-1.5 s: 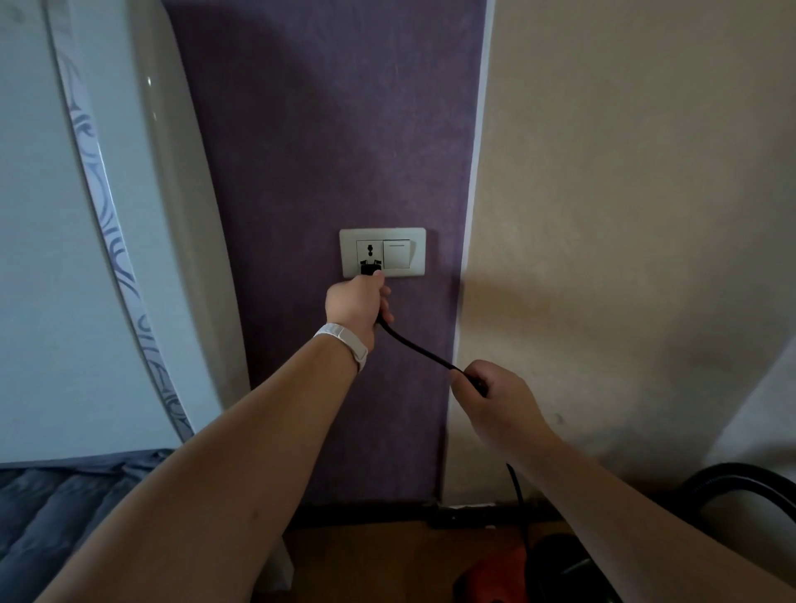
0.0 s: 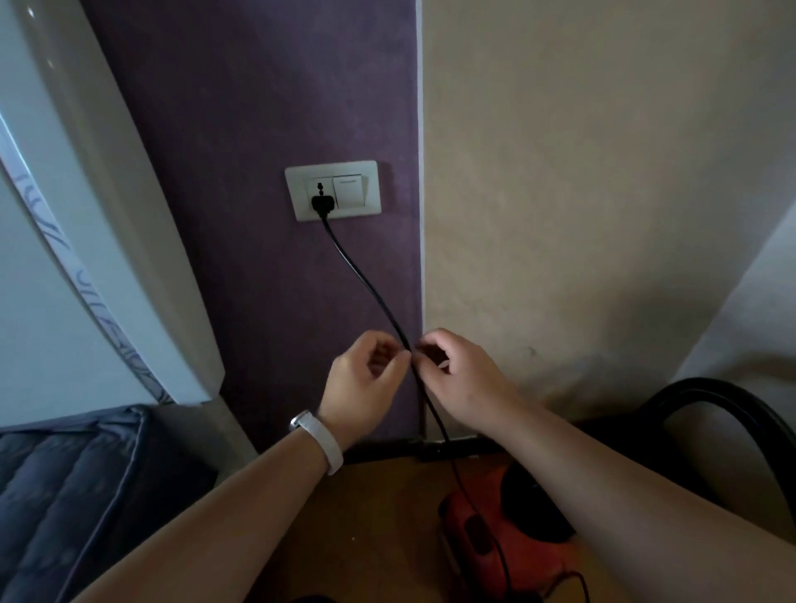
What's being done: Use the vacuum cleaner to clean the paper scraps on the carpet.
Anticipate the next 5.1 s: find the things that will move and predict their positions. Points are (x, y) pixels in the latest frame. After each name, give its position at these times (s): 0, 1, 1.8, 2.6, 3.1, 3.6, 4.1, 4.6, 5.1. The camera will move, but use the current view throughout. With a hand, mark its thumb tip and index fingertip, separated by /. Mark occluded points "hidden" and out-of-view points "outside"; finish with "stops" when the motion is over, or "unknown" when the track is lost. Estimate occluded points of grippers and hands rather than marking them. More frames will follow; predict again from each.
black vacuum cleaner hose with floor nozzle: (740, 404) (740, 404) outside outside hidden hidden outside hidden hidden
left hand: (403, 354)/(402, 350) (647, 527)/(652, 489) outside outside outside outside outside outside outside
right hand: (411, 352)/(409, 346) (675, 576)/(678, 548) outside outside outside outside outside outside outside

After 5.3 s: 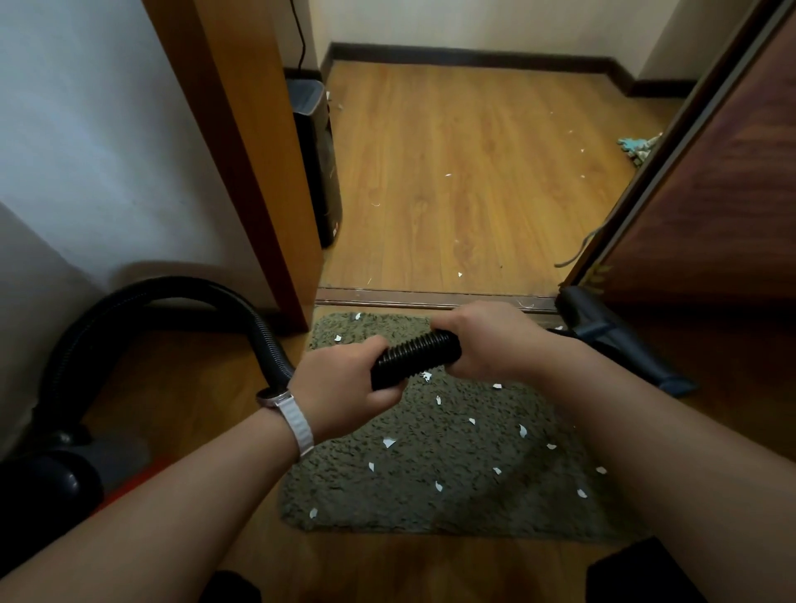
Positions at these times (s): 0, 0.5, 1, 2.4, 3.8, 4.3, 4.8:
black vacuum cleaner hose with floor nozzle: (414, 357) (419, 307) (466, 363) (436, 330) (161, 387) (155, 405) (185, 393)
left hand: (407, 374)/(388, 361) (413, 336)/(391, 335) (455, 407)/(447, 365) (357, 290)/(345, 306) outside outside outside
right hand: (445, 359)/(440, 348) (454, 291)/(455, 302) (448, 324)/(455, 321) (450, 373)/(461, 354) (200, 424)/(210, 406) (191, 438)/(199, 421) (222, 431)/(230, 414)

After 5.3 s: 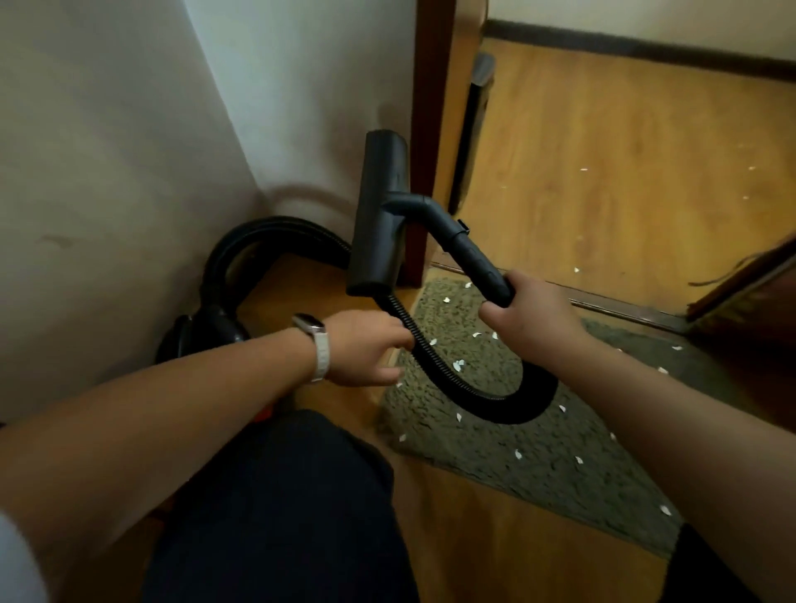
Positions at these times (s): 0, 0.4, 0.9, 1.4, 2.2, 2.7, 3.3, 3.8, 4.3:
black vacuum cleaner hose with floor nozzle: (473, 261) (583, 274) (641, 281) (580, 317) (533, 305) (517, 308) (506, 308) (502, 309) (492, 303)
left hand: (407, 368)/(408, 346) (511, 450)/(517, 408) (487, 394)/(490, 374) (449, 379)/(452, 367) (433, 381)/(439, 370) (426, 375)/(426, 364) (423, 375)/(422, 364) (417, 376)/(416, 366) (416, 377)/(416, 367)
right hand: (483, 302)/(490, 290) (594, 314)/(606, 314) (638, 311)/(650, 303) (583, 344)/(596, 342) (535, 330)/(545, 327) (522, 332)/(530, 330) (513, 330)/(520, 327) (506, 334)/(512, 332) (501, 326)/(508, 322)

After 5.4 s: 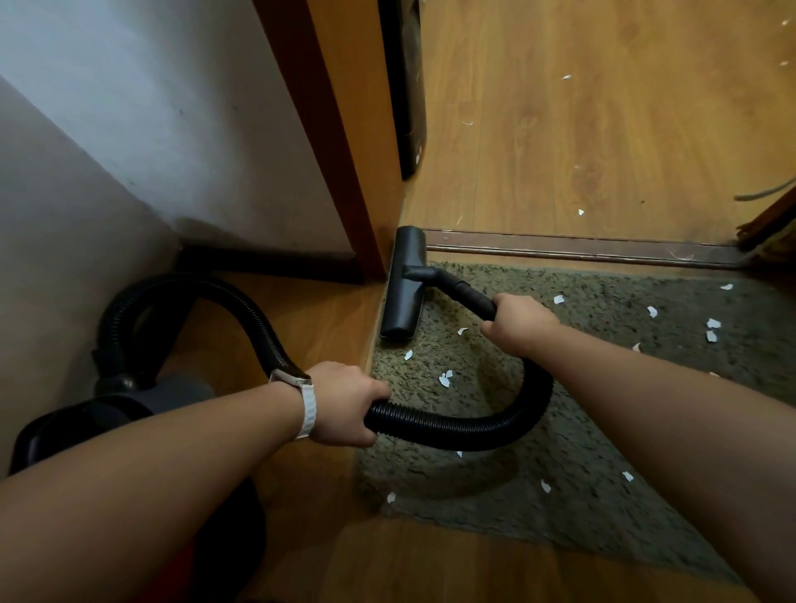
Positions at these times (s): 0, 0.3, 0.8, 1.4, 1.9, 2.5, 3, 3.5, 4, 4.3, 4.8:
black vacuum cleaner hose with floor nozzle: (469, 297) (515, 289) (474, 311) (528, 339) (553, 345) (527, 376) (523, 374) (511, 381) (552, 355) (522, 366) (552, 348)
left hand: (376, 430)/(372, 414) (392, 419)/(389, 403) (381, 428)/(380, 415) (452, 465)/(432, 427) (436, 484)/(402, 441) (459, 513)/(431, 463) (387, 478)/(357, 430) (417, 500)/(380, 452) (435, 482)/(394, 436) (423, 490)/(386, 440) (431, 478)/(389, 435)
right hand: (485, 321)/(494, 314) (521, 315)/(535, 312) (491, 335)/(497, 326) (551, 367)/(556, 351) (580, 364)/(566, 348) (557, 391)/(560, 383) (554, 391)/(552, 383) (542, 391)/(540, 378) (584, 372)/(583, 361) (549, 382)/(551, 367) (577, 367)/(577, 357)

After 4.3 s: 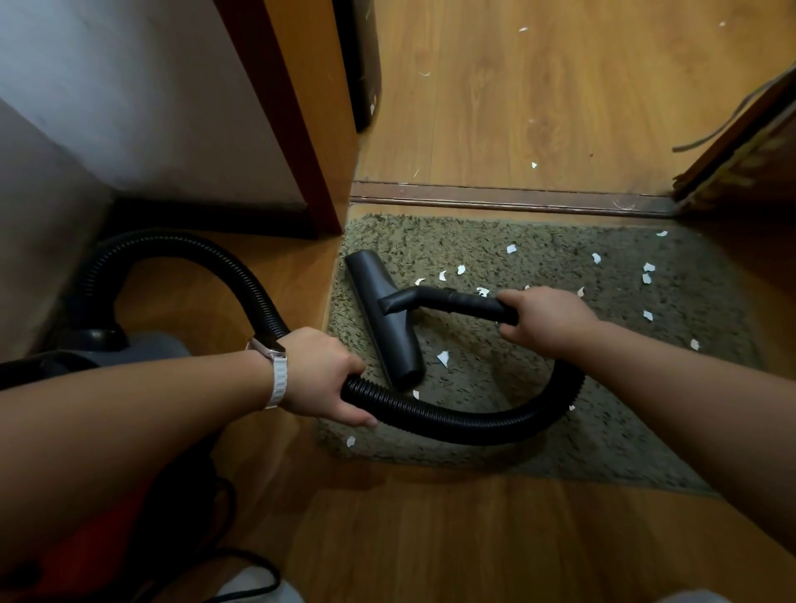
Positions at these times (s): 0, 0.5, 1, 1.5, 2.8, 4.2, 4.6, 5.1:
black vacuum cleaner hose with floor nozzle: (473, 305) (500, 286) (475, 314) (484, 321) (430, 346) (415, 392) (422, 382) (457, 357)
left hand: (376, 422)/(340, 381) (384, 411)/(344, 376) (377, 428)/(343, 388) (353, 451)/(335, 413) (314, 492)/(301, 437) (317, 500)/(302, 448) (315, 504)/(297, 457) (348, 470)/(333, 426)
right hand: (499, 321)/(501, 308) (526, 306)/(525, 298) (510, 328)/(510, 319) (516, 335)/(519, 326) (460, 356)/(462, 346) (449, 390)/(433, 368) (453, 383)/(437, 360) (491, 362)/(477, 343)

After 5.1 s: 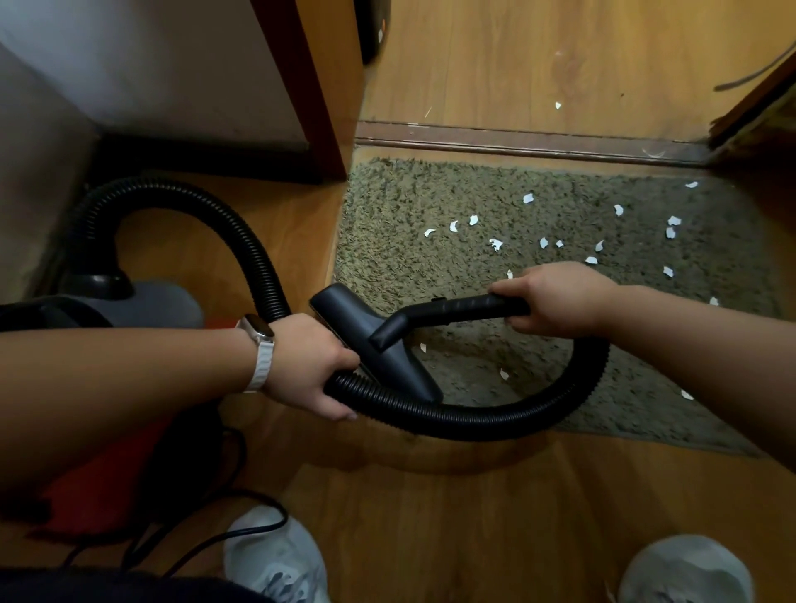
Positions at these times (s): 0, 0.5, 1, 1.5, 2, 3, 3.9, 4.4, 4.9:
black vacuum cleaner hose with floor nozzle: (469, 308) (541, 272) (569, 289) (646, 345) (644, 354) (586, 338) (624, 365) (647, 368) (660, 330)
left hand: (356, 417)/(340, 375) (395, 391)/(369, 355) (415, 363)/(404, 335) (481, 443)/(446, 399) (499, 419)/(457, 368) (478, 425)/(441, 375) (489, 432)/(459, 381) (494, 433)/(459, 381) (487, 427)/(451, 378)
right hand: (503, 314)/(489, 295) (579, 291)/(577, 279) (605, 313)/(605, 300) (672, 381)/(679, 373) (666, 395)/(666, 381) (599, 371)/(608, 359) (649, 403)/(648, 386) (671, 407)/(663, 379) (672, 370)/(677, 362)

